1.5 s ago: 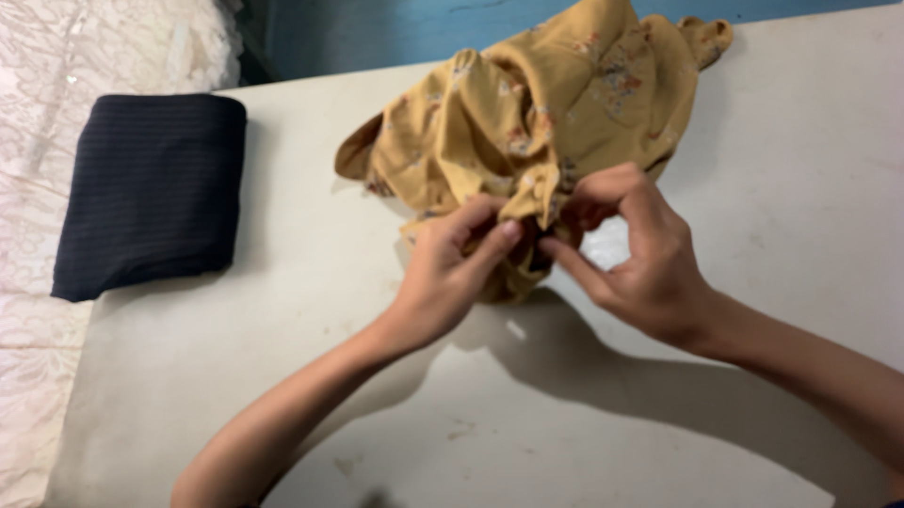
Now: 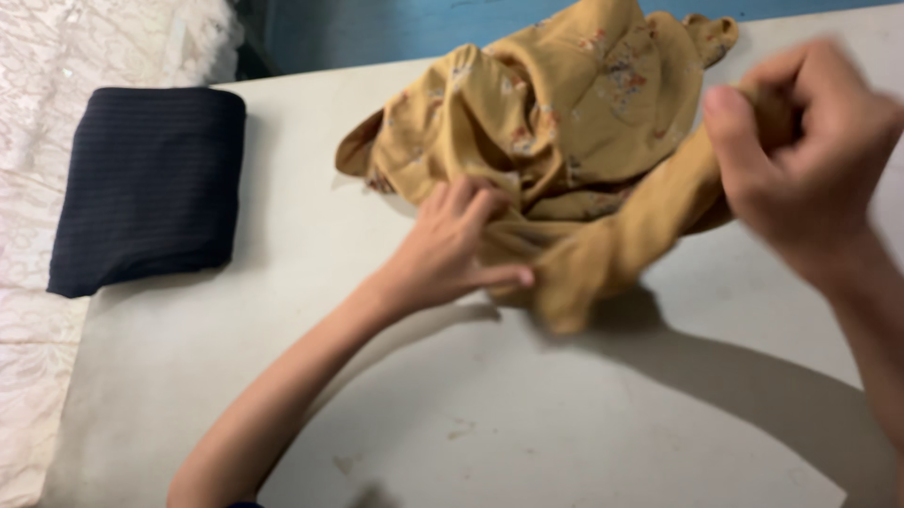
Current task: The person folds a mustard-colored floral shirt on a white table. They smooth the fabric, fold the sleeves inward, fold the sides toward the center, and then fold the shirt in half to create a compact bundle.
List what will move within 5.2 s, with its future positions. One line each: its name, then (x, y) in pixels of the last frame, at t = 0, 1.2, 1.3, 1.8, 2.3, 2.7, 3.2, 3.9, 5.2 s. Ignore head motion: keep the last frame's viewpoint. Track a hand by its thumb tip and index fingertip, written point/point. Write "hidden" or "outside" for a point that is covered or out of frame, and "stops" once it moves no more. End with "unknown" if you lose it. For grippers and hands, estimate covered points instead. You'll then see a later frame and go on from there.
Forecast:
mustard floral shirt: (551, 134) (590, 121) (585, 121) (598, 162) (565, 198) (551, 167) (568, 174) (556, 181) (561, 165)
left hand: (526, 281)/(502, 202) (553, 303)/(577, 289) (576, 362)/(605, 349) (459, 182)/(504, 185) (397, 154)/(424, 136) (358, 155)/(385, 127) (444, 236)/(458, 195) (488, 248)/(449, 249) (496, 235)/(515, 214)
right hand: (725, 113)/(763, 108) (627, 151)/(640, 126) (570, 188)/(589, 146) (554, 272)/(543, 251) (584, 134)/(539, 121) (657, 152)/(618, 109) (506, 179)/(505, 155) (495, 321)/(481, 309) (551, 219)/(550, 215)

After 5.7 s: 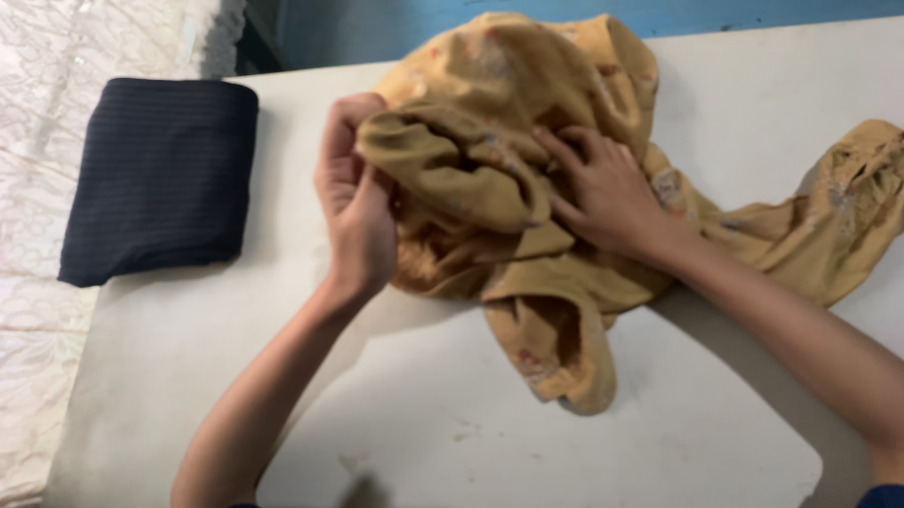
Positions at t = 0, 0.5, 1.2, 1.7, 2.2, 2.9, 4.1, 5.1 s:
mustard floral shirt: (537, 169) (576, 139) (585, 135) (593, 146) (589, 151) (581, 116) (581, 136) (575, 132)
left hand: (382, 141)/(390, 146) (516, 234)/(513, 222) (485, 244)/(504, 236) (532, 268)/(538, 253) (499, 248)/(497, 232) (469, 206)/(470, 182) (526, 297)/(523, 291) (506, 320)/(519, 308)
right hand: (547, 191)/(544, 128) (594, 99)/(593, 86) (554, 197)/(542, 196) (576, 199)/(556, 203) (555, 235)/(555, 255) (558, 147)/(546, 95) (574, 253)/(584, 262) (550, 190)/(543, 143)

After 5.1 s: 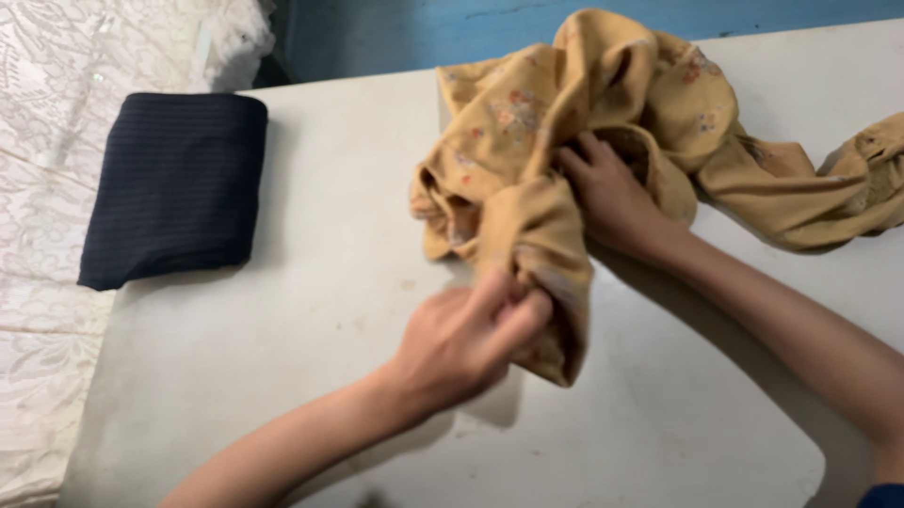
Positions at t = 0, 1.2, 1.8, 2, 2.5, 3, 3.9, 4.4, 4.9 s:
mustard floral shirt: (579, 141) (594, 147) (596, 148) (601, 149) (596, 152) (594, 148) (600, 147) (595, 142) (589, 133)
left hand: (512, 325)/(526, 313) (582, 274)/(560, 230) (492, 210)/(515, 177) (498, 224)/(516, 178) (482, 229)/(522, 209) (485, 224)/(519, 214) (499, 242)/(504, 197) (508, 246)/(522, 222) (351, 139)/(349, 137)
right hand: (552, 198)/(546, 152) (620, 221)/(599, 235) (629, 205)/(637, 179) (573, 258)/(577, 243) (554, 299)/(571, 277) (557, 313)/(571, 301) (606, 248)/(623, 242) (596, 239)/(643, 236) (735, 233)/(776, 206)

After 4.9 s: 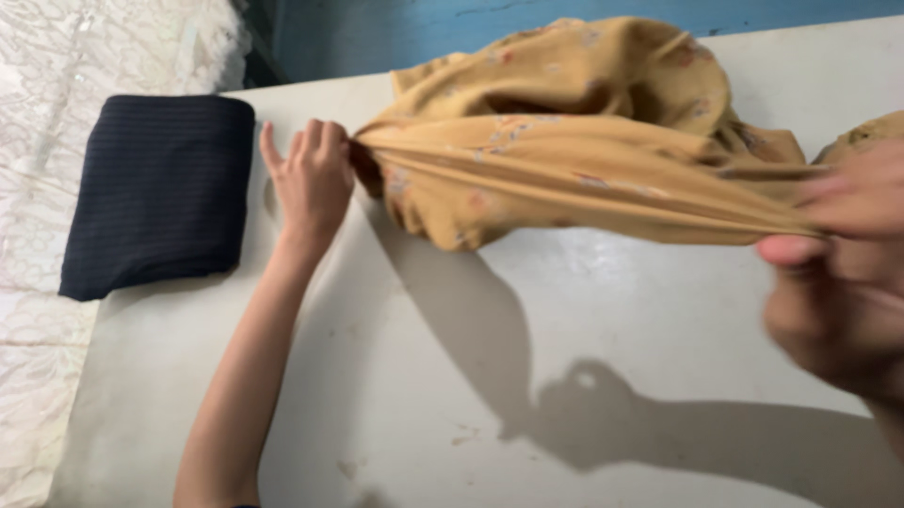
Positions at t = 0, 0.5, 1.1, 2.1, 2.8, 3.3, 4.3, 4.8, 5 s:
mustard floral shirt: (579, 134) (559, 145) (569, 144) stops
left hand: (344, 144)/(342, 142) (543, 299)/(519, 276) (482, 218)/(521, 209) (505, 194)/(507, 204) (558, 273)/(533, 245) (517, 252)/(525, 259) (568, 292)/(545, 253) (533, 263)/(524, 232) (517, 258)/(517, 230)
right hand: (725, 235)/(767, 206) (605, 269)/(599, 266) (548, 277)/(546, 244) (565, 280)/(520, 268) (577, 210)/(550, 226) (576, 198)/(562, 221) (578, 277)/(571, 257) (618, 224)/(591, 239) (600, 231)/(584, 251)

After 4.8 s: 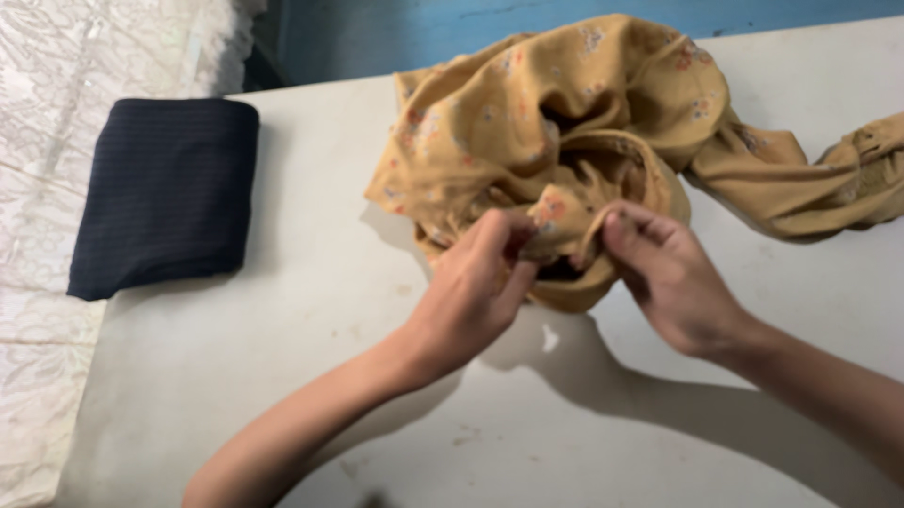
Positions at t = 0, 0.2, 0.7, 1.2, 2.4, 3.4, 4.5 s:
mustard floral shirt: (568, 144) (569, 142) (565, 143) (567, 145) (571, 144) (593, 222) (622, 218)
left hand: (533, 262)/(525, 231) (518, 257)/(518, 229) (512, 226)/(517, 227) (512, 245)/(516, 217) (462, 239)/(470, 204) (391, 150)/(364, 122) (550, 55)/(526, 53)
right hand: (618, 222)/(591, 238) (600, 230)/(584, 250) (583, 289)/(572, 300) (649, 211)/(596, 210) (598, 243)/(631, 116) (713, 169)/(725, 156) (760, 145)/(780, 124)

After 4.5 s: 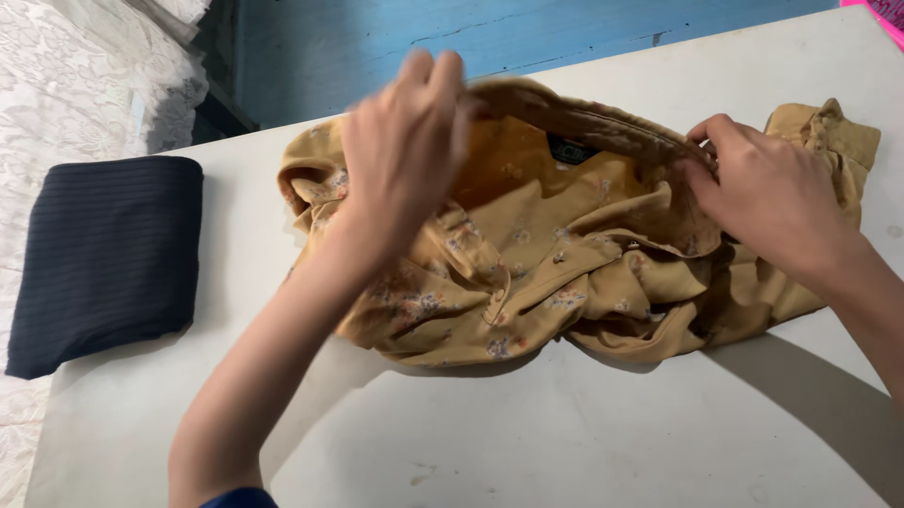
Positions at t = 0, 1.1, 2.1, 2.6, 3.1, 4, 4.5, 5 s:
mustard floral shirt: (558, 247) (530, 255) stops
left hand: (465, 99)/(440, 99) (507, 176)/(492, 124) (557, 210)/(573, 192) (558, 185)/(550, 162) (551, 169)/(545, 151) (525, 156)/(522, 154) (522, 170)/(525, 147) (540, 154)/(524, 135)
right hand: (681, 166)/(700, 144) (628, 185)/(632, 145) (590, 198)/(593, 195) (582, 215)/(606, 212) stops

